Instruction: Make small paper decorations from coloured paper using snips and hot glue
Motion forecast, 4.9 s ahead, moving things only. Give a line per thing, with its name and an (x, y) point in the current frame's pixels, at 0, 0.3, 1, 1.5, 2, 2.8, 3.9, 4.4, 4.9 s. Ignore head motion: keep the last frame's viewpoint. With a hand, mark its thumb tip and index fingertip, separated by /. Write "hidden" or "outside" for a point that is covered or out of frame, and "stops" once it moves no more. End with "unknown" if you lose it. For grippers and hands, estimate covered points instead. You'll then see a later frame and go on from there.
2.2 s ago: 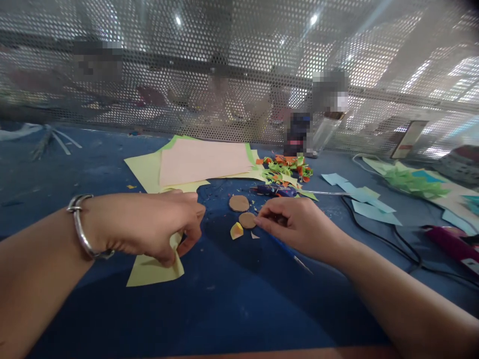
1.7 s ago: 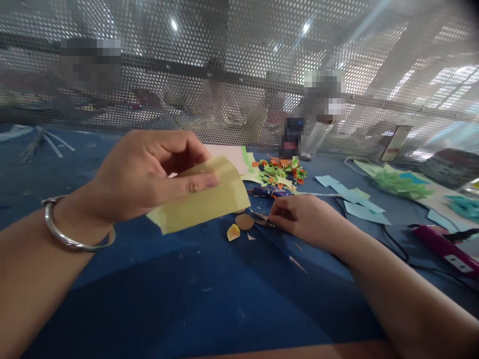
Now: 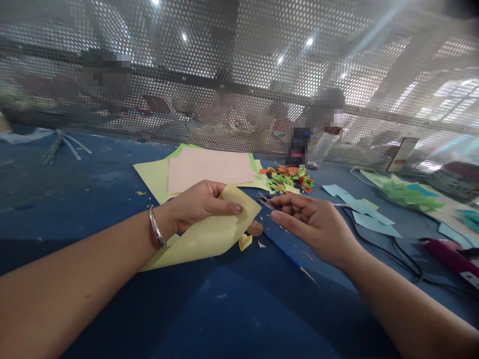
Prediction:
pale yellow paper sheet: (204, 236) (205, 235) (205, 236) (206, 236) (206, 239) (208, 240) (212, 246) stops
small thread snips with dark red handles: (277, 208) (273, 212) (273, 213) (273, 213) (271, 214) (272, 215) (270, 217) stops
left hand: (247, 212)/(250, 208) (247, 210)/(251, 207) (248, 212)/(255, 209) (250, 214)/(257, 212) (252, 218)/(256, 219) (252, 210)/(253, 217) (256, 219)/(257, 223) (255, 223)/(259, 225) (254, 214)/(253, 222)
right hand: (271, 213)/(268, 206) (269, 218)/(265, 212) (269, 220)/(265, 214) (269, 220)/(264, 215) (267, 222)/(263, 218) (268, 221)/(264, 220) (266, 224)/(264, 225) stops

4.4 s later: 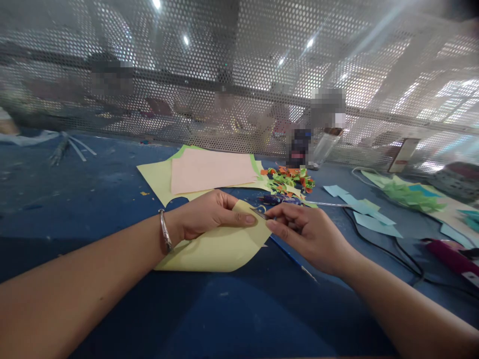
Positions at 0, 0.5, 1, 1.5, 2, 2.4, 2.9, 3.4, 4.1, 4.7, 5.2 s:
pale yellow paper sheet: (217, 246) (219, 245) (219, 247) (221, 249) (222, 250) (221, 251) (222, 253) (220, 257) (217, 258) (219, 263) (220, 274)
small thread snips with dark red handles: (270, 217) (270, 218) (272, 219) (271, 217) (272, 219) (272, 221) (271, 223) (271, 228) (277, 213) (279, 232) hidden
thin yellow paper strip: hidden hidden hidden hidden hidden hidden hidden (247, 211) (234, 208) (237, 212) (253, 228)
left hand: (258, 222)/(261, 224) (257, 214)/(255, 221) (257, 215)/(256, 224) (260, 219)/(257, 227) (259, 220)/(259, 227) (262, 223)/(259, 232) (263, 228)/(260, 236) (261, 234)/(256, 242) (260, 234)/(258, 237) (266, 242)/(259, 248) (259, 250)/(256, 260)
right hand: (267, 223)/(265, 225) (268, 223)/(265, 224) (267, 223)/(265, 225) (267, 225)/(264, 226) (269, 228)/(264, 228) (269, 229)/(264, 229) (267, 231)/(262, 231) (265, 234)/(261, 236) (268, 216)/(269, 212) (264, 232)/(264, 224) (260, 231)/(257, 236)

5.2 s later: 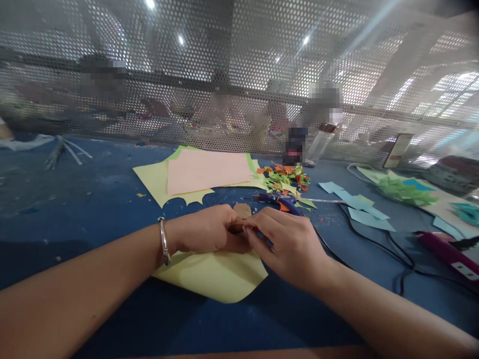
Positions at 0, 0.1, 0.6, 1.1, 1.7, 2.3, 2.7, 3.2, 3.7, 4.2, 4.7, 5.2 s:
pale yellow paper sheet: (213, 271) (206, 266) (177, 210) (168, 202) stops
thin yellow paper strip: (245, 226) (247, 234) (247, 229) (248, 225) (247, 212) (250, 207) (253, 208) (254, 213) (258, 214) (259, 215) (260, 215) (245, 196)
left hand: (251, 247)/(249, 257) (245, 242)/(239, 250) (193, 163)/(189, 154) (259, 211)/(252, 208) (252, 203)/(248, 195) (258, 208)/(247, 199) (263, 215)/(251, 196) (262, 221)/(255, 199) (266, 224)/(257, 203) (268, 225)/(256, 208) (265, 228)/(258, 213) (253, 204)/(247, 194)
right hand: (251, 229)/(249, 234) (255, 224)/(253, 229) (267, 215)/(261, 215) (266, 222)/(256, 217) (265, 226)/(253, 218) (260, 225)/(251, 222) (261, 216)/(255, 214) (255, 217)/(261, 212) (260, 214)/(266, 204) (259, 212)/(263, 205) (261, 211)/(263, 206) (269, 206)/(270, 203)

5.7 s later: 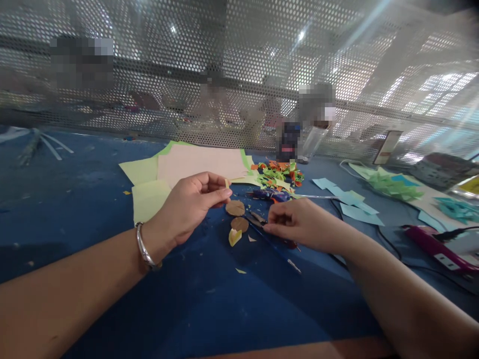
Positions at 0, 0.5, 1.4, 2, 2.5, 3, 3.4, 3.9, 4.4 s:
small thread snips with dark red handles: (270, 227) (268, 227) (266, 226) (267, 225) (266, 225) (266, 224) (265, 224) (263, 223) (261, 223)
thin yellow paper strip: (228, 185) (232, 188) (238, 216) (235, 232) (234, 236) (234, 229) (233, 234) (233, 228) (234, 225)
left hand: (236, 191)/(231, 188) (238, 194)/(233, 190) (246, 223)/(244, 215) (250, 208)/(241, 227) (248, 223)/(242, 236) (247, 217)/(242, 230) (246, 220)/(240, 234) (246, 221)/(241, 227) (245, 218)/(247, 214)
right hand: (267, 229)/(276, 235) (278, 246)/(277, 249) (273, 233)/(276, 232) (274, 239)/(277, 239) (274, 239)/(279, 239) (272, 234)/(267, 237) (271, 236)/(265, 239) (260, 230)/(266, 237) (262, 228)/(267, 236)

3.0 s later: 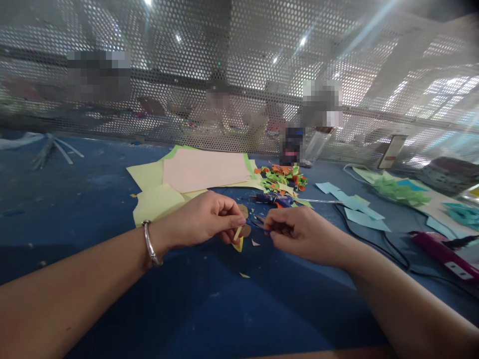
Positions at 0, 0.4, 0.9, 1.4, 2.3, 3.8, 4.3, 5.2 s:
thin yellow paper strip: (238, 232) (237, 237) (238, 232) (239, 228) (240, 229) (239, 231) (243, 229) (236, 206)
left hand: (251, 221)/(246, 234) (251, 223)/(244, 237) (251, 225)/(245, 231) (249, 222)/(251, 217) (251, 216)/(255, 202) (247, 228)/(246, 224) (246, 226)/(250, 206) (237, 206)/(232, 191)
right hand: (276, 238)/(271, 240) (275, 240)/(269, 243) (264, 233)/(269, 241) (266, 231)/(271, 240) (264, 235)/(272, 246) (264, 241)/(269, 248) (264, 237)/(271, 244) (267, 228)/(270, 233)

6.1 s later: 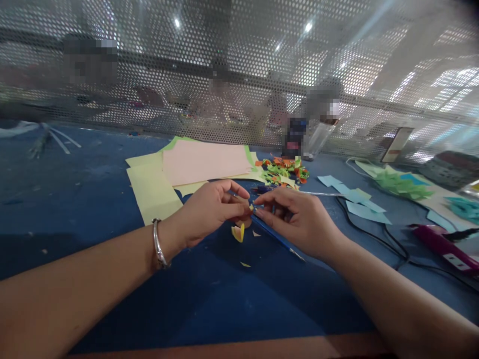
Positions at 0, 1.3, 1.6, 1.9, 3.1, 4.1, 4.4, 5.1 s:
small folded yellow paper decoration: (238, 232) (238, 232) (238, 232) (238, 232) (238, 232) (242, 234) (249, 214) (250, 206)
left hand: (258, 210)/(251, 201) (256, 215)/(254, 198) (258, 214)/(255, 203) (258, 212)/(253, 201) (253, 201)/(247, 191) (239, 231)/(248, 241) (251, 211)/(251, 214) (253, 207)/(244, 206)

